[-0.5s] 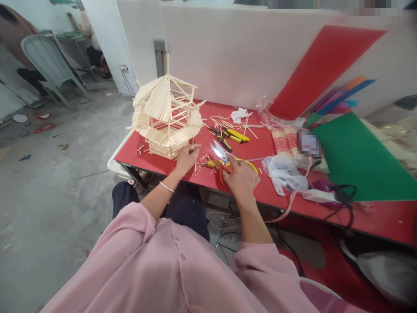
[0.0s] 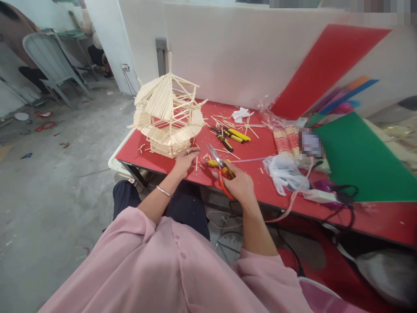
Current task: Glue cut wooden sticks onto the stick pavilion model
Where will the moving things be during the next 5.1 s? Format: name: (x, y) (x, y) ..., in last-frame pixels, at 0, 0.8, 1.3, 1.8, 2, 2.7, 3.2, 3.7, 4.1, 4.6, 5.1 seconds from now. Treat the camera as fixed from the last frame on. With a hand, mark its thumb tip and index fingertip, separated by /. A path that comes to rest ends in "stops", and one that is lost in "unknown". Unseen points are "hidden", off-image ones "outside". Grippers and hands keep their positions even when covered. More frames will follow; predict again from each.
scissors with red and yellow handles: (223, 169) (229, 173) (224, 174) (224, 177) (223, 178) (216, 178) (215, 178) (214, 178) (215, 172) (220, 173) (219, 176)
left hand: (199, 152)/(200, 151) (203, 150)/(200, 152) (199, 155)/(197, 152) (198, 158)/(198, 155) (199, 156)/(198, 155) (198, 152)/(195, 156) (192, 158)/(193, 158) (183, 161)/(183, 159) (185, 163)/(185, 162) (189, 162)/(190, 163) (191, 164)/(192, 155)
right hand: (214, 173)/(221, 161) (218, 175)/(225, 164) (215, 180)/(222, 169) (215, 182)/(221, 171) (215, 183)/(221, 172) (208, 182)/(216, 171) (209, 183)/(218, 171) (209, 181)/(216, 170) (210, 176)/(218, 165) (217, 177)/(224, 166) (212, 180)/(221, 169)

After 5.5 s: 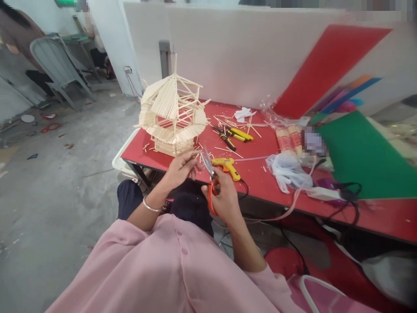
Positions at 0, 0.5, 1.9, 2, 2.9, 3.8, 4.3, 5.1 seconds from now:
scissors with red and yellow handles: (214, 179) (195, 177) (194, 179) (194, 179) (195, 185) (196, 184) (228, 167) (265, 176)
short wooden stick: (197, 156) (181, 157) (177, 162) (177, 162) (184, 167) (186, 167) (175, 165) (182, 160)
left hand: (200, 160)/(201, 159) (185, 162)/(187, 165) (180, 166)/(182, 172) (180, 167)/(181, 173) (186, 171)/(187, 174) (190, 170)/(188, 172) (187, 166)/(182, 167) (197, 166)/(194, 162)
right hand: (204, 184)/(211, 168) (188, 182)/(194, 166) (189, 182)/(196, 168) (189, 183)/(195, 169) (187, 190)/(192, 176) (187, 191)/(192, 177) (216, 172)/(226, 164) (260, 180)/(270, 177)

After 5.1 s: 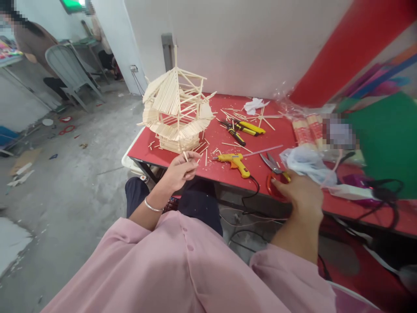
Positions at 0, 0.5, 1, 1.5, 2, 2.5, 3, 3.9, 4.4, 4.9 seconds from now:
scissors with red and yellow handles: (279, 172) (271, 168) stops
yellow hot glue gun: (234, 161) (234, 161) (238, 162) (239, 153) (228, 128) (211, 86) (189, 72) (192, 76) (202, 79) (224, 106)
short wooden stick: (186, 156) (174, 151) (152, 118) (149, 109) (158, 106) (161, 103) (161, 101) (156, 105) (151, 110) (156, 118)
left hand: (201, 162)/(198, 158) (186, 147)/(185, 149) (152, 119)/(157, 124) (153, 113)/(148, 119) (162, 109)/(154, 113) (164, 108)/(157, 110) (165, 107)/(157, 110) (156, 111)/(154, 113) (152, 117)/(150, 119) (156, 125)/(155, 128)
right hand: (272, 177)/(284, 173) (191, 151)/(187, 154) (240, 168)/(244, 167) (236, 162)/(245, 160) unknown

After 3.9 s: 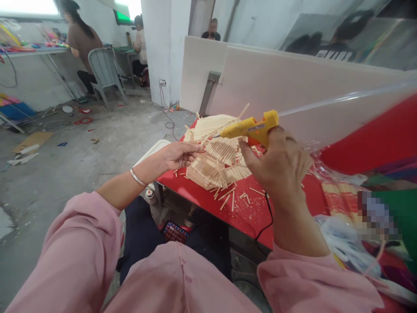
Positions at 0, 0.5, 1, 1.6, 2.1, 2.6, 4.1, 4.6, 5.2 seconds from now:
scissors with red and yellow handles: (336, 259) (336, 259) (336, 259) (336, 259) (325, 250) (350, 282) (248, 257) (251, 253) (253, 238)
yellow hot glue gun: (251, 129) (263, 136) (279, 166) (242, 203) stops
short wooden stick: (205, 143) (201, 148) (211, 164) (238, 214) (265, 222) (264, 220) (211, 213) (213, 215) (219, 215)
left hand: (202, 147)/(200, 150) (199, 155)/(197, 157) (210, 171)/(206, 173) (251, 226)/(238, 220) (273, 232)/(260, 220) (270, 225)/(259, 219) (222, 224)/(211, 227) (223, 224)/(210, 228) (220, 220)/(213, 222)
right hand: (242, 142)/(263, 130) (249, 149)/(270, 142) (260, 181)/(283, 179) (248, 213)/(248, 209) (305, 251)/(311, 239) (290, 249)/(295, 232) (230, 239)/(231, 216) (230, 239)/(231, 217) (247, 235)/(248, 216)

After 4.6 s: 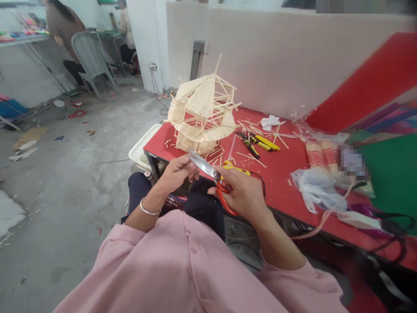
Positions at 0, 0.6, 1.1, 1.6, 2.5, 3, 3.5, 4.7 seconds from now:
scissors with red and yellow handles: (220, 179) (228, 177) (298, 184) (300, 191) hidden hidden hidden hidden
yellow hot glue gun: (230, 166) (230, 166) (230, 166) (230, 166) (270, 146) (250, 73) (226, 67) (224, 67)
short wooden stick: (192, 160) (198, 160) (200, 158) (189, 147) (179, 109) (184, 101) (190, 101) (190, 101)
left hand: (198, 162)/(192, 174) (197, 161)/(195, 170) (209, 159)/(206, 163) (189, 149)/(185, 149) (182, 114)/(177, 120) (189, 106)/(185, 115) (191, 109)/(189, 115) (189, 106)/(186, 111)
right hand: (211, 184)/(212, 168) (227, 181)/(228, 168) (283, 184)/(285, 184) (249, 177)/(254, 172) (258, 161)/(269, 157) (233, 95)/(261, 79) (224, 83)/(243, 62) (223, 81)/(240, 59)

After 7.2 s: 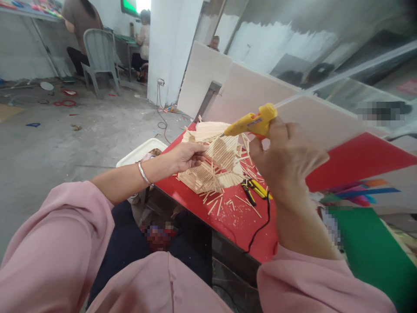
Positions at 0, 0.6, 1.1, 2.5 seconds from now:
yellow hot glue gun: (254, 122) (251, 122) (252, 122) (245, 125)
right hand: (253, 135)/(269, 120) (251, 134)/(267, 120) (252, 135)/(267, 120) (248, 141)/(258, 122)

